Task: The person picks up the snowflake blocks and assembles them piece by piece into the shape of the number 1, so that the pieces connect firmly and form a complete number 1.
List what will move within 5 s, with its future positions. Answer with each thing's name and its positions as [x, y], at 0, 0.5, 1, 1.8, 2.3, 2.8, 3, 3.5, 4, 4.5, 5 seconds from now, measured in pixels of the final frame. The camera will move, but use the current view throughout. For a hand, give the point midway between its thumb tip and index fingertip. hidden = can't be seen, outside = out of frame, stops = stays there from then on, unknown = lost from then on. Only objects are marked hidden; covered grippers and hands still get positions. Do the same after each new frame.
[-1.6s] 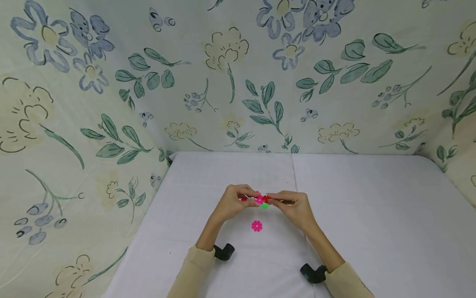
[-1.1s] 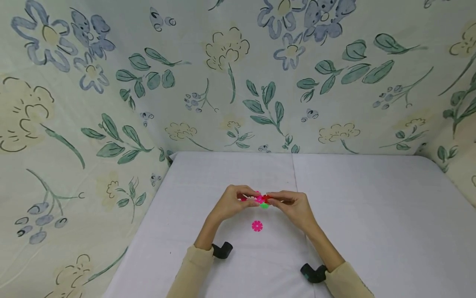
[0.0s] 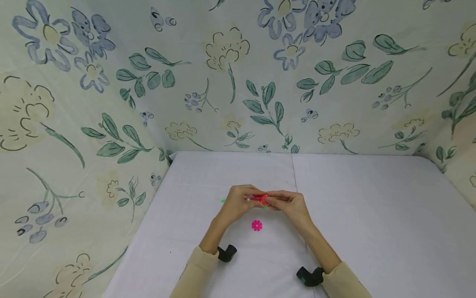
right hand: [271, 197] [276, 195] [273, 202] [269, 208] [272, 204] [274, 198] [273, 198] [270, 201] stops

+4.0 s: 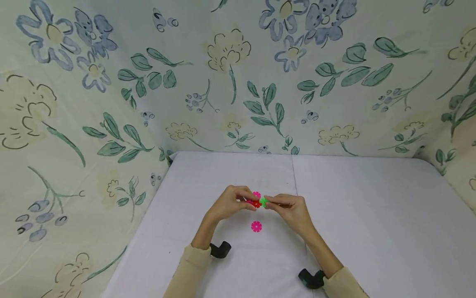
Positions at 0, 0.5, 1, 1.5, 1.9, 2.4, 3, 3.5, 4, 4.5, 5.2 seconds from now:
red snowflake block: [257, 204] [257, 205] [258, 204] [259, 200] [255, 198] [251, 198] [246, 197] [246, 199] stops
green snowflake block: [263, 202] [262, 203] [264, 202] [266, 198] [263, 199] [259, 200] [255, 197] [254, 200] [255, 203] stops
pink snowflake block: [257, 226] [257, 226] [257, 226] [257, 226] [257, 226] [257, 226] [257, 226] [255, 225] [262, 219] [266, 201] [265, 201]
right hand: [270, 203] [268, 205] [271, 204] [273, 199] [271, 197] [269, 202] [264, 221] [261, 227] [265, 218] [271, 201] [270, 201]

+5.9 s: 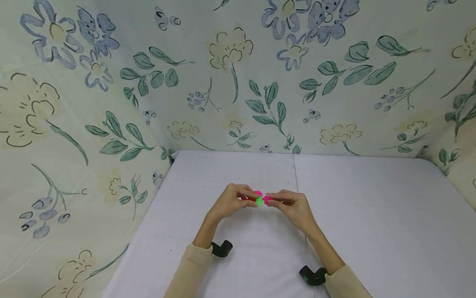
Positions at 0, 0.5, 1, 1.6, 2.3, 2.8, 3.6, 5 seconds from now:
chain of snowflake blocks: [242, 198] [243, 199] [242, 199] [244, 199] [240, 196] [227, 191] [225, 190] [237, 195]
red snowflake block: [252, 199] [253, 202] [251, 201] [253, 199] [245, 196] [231, 190] [230, 191] [241, 195]
green snowflake block: [260, 201] [260, 205] [260, 203] [260, 199] [253, 196] [239, 191] [238, 191] [249, 196]
pink snowflake block: [268, 200] [265, 203] [265, 200] [267, 199] [262, 197] [247, 191] [246, 192] [258, 198]
left hand: [263, 203] [263, 206] [262, 204] [266, 201] [265, 198] [250, 192] [249, 193] [260, 200]
right hand: [273, 200] [270, 203] [271, 201] [274, 197] [271, 195] [268, 193] [261, 196] [271, 199]

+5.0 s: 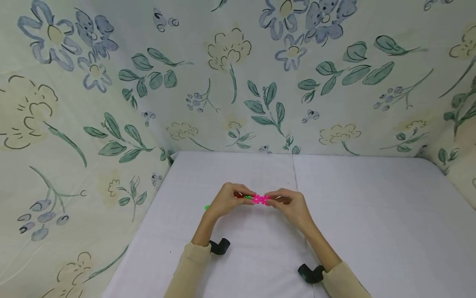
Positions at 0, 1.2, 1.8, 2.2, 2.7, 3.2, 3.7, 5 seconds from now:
chain of snowflake blocks: [236, 195] [239, 198] [243, 215] [253, 224] [256, 219] [263, 220] [270, 219] [268, 203]
red snowflake block: [240, 195] [244, 198] [257, 206] [264, 207] [261, 199] [266, 202] [270, 201] [268, 188]
green snowflake block: [248, 197] [252, 199] [263, 201] [268, 201] [264, 192] [268, 194] [271, 194] [269, 182]
pink snowflake block: [257, 199] [260, 202] [271, 197] [274, 195] [267, 185] [270, 186] [272, 186] [269, 176]
pink snowflake block: [264, 199] [265, 202] [278, 194] [279, 189] [269, 178] [272, 178] [273, 179] [270, 169]
left hand: [259, 200] [263, 203] [263, 205] [268, 207] [265, 194] [268, 195] [273, 194] [270, 182]
right hand: [271, 199] [270, 202] [282, 193] [284, 189] [271, 192] [275, 191] [278, 191] [276, 180]

